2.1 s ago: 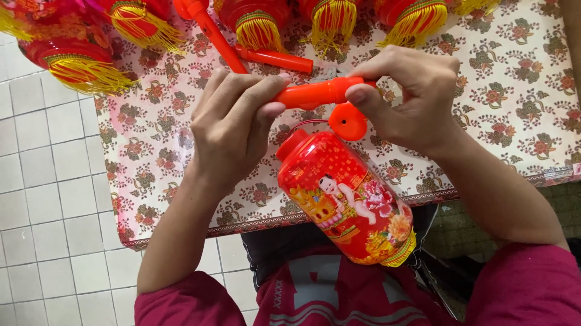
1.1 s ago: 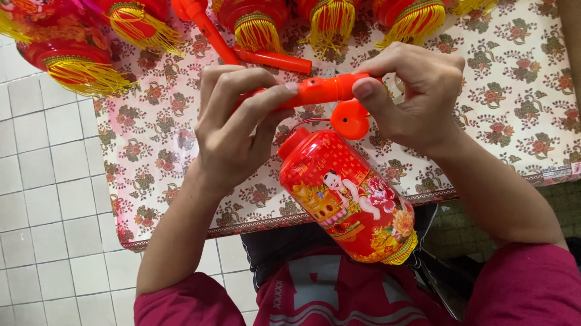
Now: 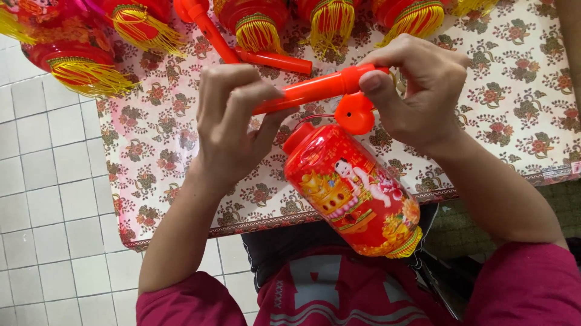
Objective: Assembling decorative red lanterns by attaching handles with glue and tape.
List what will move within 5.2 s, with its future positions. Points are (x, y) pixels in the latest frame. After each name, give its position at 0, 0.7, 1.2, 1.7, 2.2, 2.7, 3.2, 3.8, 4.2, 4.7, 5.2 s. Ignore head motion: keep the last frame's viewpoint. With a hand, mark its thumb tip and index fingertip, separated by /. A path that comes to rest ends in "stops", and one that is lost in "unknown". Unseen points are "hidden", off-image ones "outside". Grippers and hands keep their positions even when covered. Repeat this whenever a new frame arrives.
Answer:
red printed lantern with yellow tassel: (352, 190) (352, 190) (352, 190) (352, 190) (352, 190) (349, 195) (329, 108) (353, 78) (352, 77) (349, 79) (357, 75)
red plastic tube handle: (307, 91) (306, 92) (307, 96) (309, 94) (295, 85) (254, 62) (226, 71) (220, 48) (223, 54) (206, 55) (205, 42)
left hand: (290, 101)/(272, 89) (279, 96)/(275, 100) (291, 106)/(292, 95) (299, 108)/(288, 86) (295, 101)/(282, 96) (267, 73)/(262, 52) (212, 77)/(241, 54) (226, 59)/(247, 75) (234, 65)/(246, 56) (200, 61)/(236, 78) (207, 52)/(238, 61)
right hand: (369, 80)/(364, 69) (372, 66)/(364, 75) (354, 91)/(356, 71) (356, 85)/(355, 74) (338, 90)/(340, 60) (308, 159)/(305, 102) (351, 95)/(379, 3) (390, 87)/outside (389, 80)/outside (385, 84)/outside (385, 82)/outside

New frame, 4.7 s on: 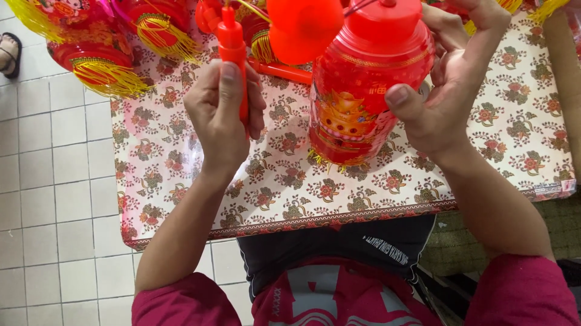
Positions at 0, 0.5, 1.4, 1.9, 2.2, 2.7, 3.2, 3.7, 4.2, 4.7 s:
red printed lantern with yellow tassel: (365, 86) (373, 83) (353, 161) (334, 183) stops
red plastic tube handle: (232, 62) (232, 50) (261, 70) (283, 81) (308, 97) (313, 112) (312, 116) (310, 113) (310, 111) (313, 115)
left hand: (228, 66)/(257, 84) (234, 59)/(259, 69) (279, 80)/(262, 62) (286, 92)/(289, 64) (312, 98)/(305, 84) (325, 109)/(322, 97) (324, 120)/(313, 97) (314, 125)/(312, 97) (322, 119)/(305, 105) (322, 131)/(310, 109)
right hand: (394, 95)/(451, 2) (394, 93)/(460, 1) (343, 96)/(358, 66) (382, 65)/(371, 62) (371, 98)/(357, 64) (347, 116)/(345, 96) (346, 115)/(346, 100) (336, 115)/(339, 92) (343, 117)/(350, 89) (349, 120)/(358, 92)

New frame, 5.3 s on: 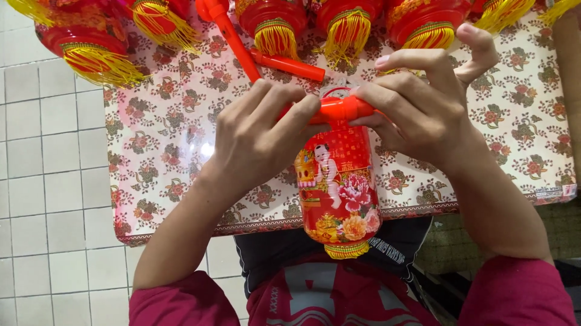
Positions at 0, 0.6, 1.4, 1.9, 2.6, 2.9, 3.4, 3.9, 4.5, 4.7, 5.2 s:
red plastic tube handle: (318, 112) (313, 124) (318, 119) (316, 121) (305, 121) (308, 122) (330, 141) (303, 117) (302, 102) (321, 99) (314, 54)
blue and white battery: hidden hidden hidden hidden (320, 108) (323, 111) (352, 138) (422, 92) stops
left hand: (332, 111)/(315, 106) (331, 135)/(309, 116) (340, 129)/(315, 111) (337, 138)/(316, 114) (344, 150)/(332, 101) (339, 130)/(328, 115) (350, 143)/(341, 123) (327, 119)/(319, 101) (327, 105)/(318, 89) (335, 101)/(327, 86) (330, 78)/(332, 74)
right hand: (349, 117)/(360, 93) (347, 128)/(360, 105) (343, 122)/(352, 105) (341, 126)/(348, 104) (328, 119)/(350, 102) (329, 135)/(337, 114) (353, 147)/(354, 127) (426, 80)/(441, 78) (398, 82)/(416, 75) (368, 105)/(367, 85) (364, 104)/(381, 70)

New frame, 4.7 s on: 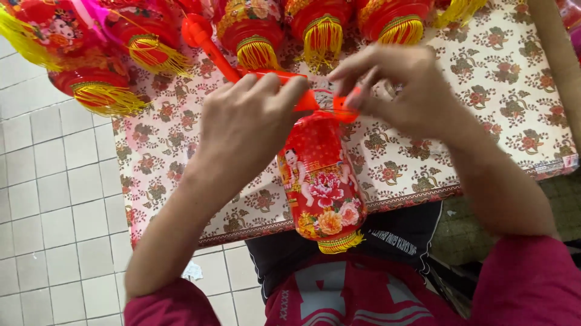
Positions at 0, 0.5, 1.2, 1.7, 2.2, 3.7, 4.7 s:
red plastic tube handle: (295, 100) (284, 60) (229, 44) (284, 54) (253, 80) (298, 121) (289, 120)
blue and white battery: hidden hidden hidden (413, 31) (409, 84) (385, 73) (385, 73)
left hand: (309, 100)/(299, 87) (302, 80)/(303, 76) (302, 87)/(292, 76) (310, 61)/(283, 45) (283, 72)/(275, 67) (308, 130)/(301, 108) (302, 130)/(280, 112)
right hand: (337, 99)/(334, 81) (332, 98)/(343, 66) (328, 107)/(323, 78) (433, 44)/(436, 16) (413, 92)/(424, 89) (317, 126)/(309, 113) (319, 126)/(320, 104)

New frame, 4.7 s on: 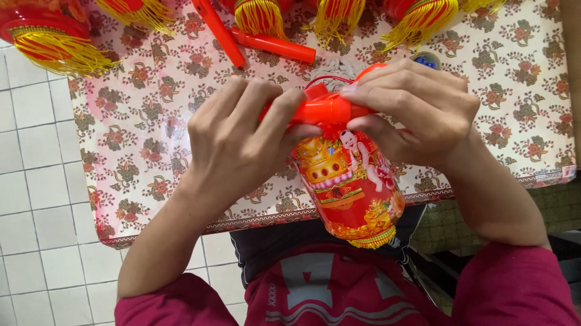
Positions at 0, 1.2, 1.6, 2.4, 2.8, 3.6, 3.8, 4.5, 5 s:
red printed lantern with yellow tassel: (347, 176) (347, 176) (347, 176) (347, 176) (347, 176) (347, 176) (347, 176) (326, 183) (325, 178)
red plastic tube handle: (307, 112) (312, 101) (313, 104) (317, 101) (315, 104) (319, 111) (325, 110) (270, 60) (256, 44)
left hand: (324, 128)/(296, 100) (297, 117)/(274, 91) (296, 128)/(283, 64) (298, 111)/(295, 93) (307, 117)/(292, 92) (308, 102)/(315, 87) (327, 122)/(316, 90) (265, 73)/(273, 62) (278, 73)/(266, 60)
right hand: (344, 123)/(345, 95) (387, 101)/(376, 70) (376, 108)/(370, 74) (369, 111)/(367, 78) (365, 110)/(367, 80) (359, 116)/(360, 90) (363, 111)/(365, 86) (316, 150)/(336, 106) (314, 143)/(313, 81)

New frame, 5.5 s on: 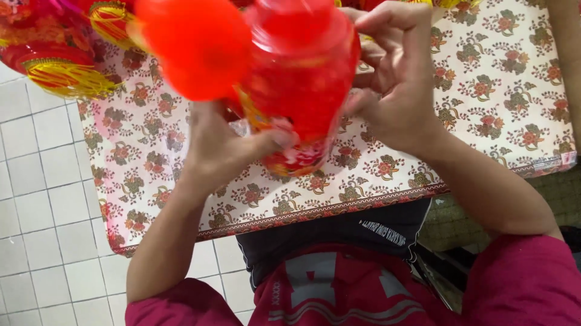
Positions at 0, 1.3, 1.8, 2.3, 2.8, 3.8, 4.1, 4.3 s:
red printed lantern with yellow tassel: (295, 86) (305, 100) (321, 106) (295, 81) (337, 107) (339, 107) (309, 97) (288, 86)
red plastic tube handle: (231, 107) (235, 68) (250, 77) (222, 67) (267, 81) (266, 85) (242, 65) (219, 59)
crumpled white cloth: (361, 71) (329, 127) (384, 59) (314, 131) (410, 36) (410, 36) (350, 90) (312, 153)
left hand: (293, 134)/(263, 81) (276, 98)/(270, 63) (295, 127)/(278, 59) (293, 109)/(234, 49) (314, 137)/(298, 66) (298, 142)/(302, 76) (270, 118)/(287, 80) (231, 94)/(293, 66)
right hand: (350, 101)/(369, 20) (317, 158)/(296, 103) (380, 73)/(387, 3) (293, 148)/(275, 127) (423, 49)/outside (419, 52)/outside (336, 113)/(335, 59) (320, 171)/(295, 143)

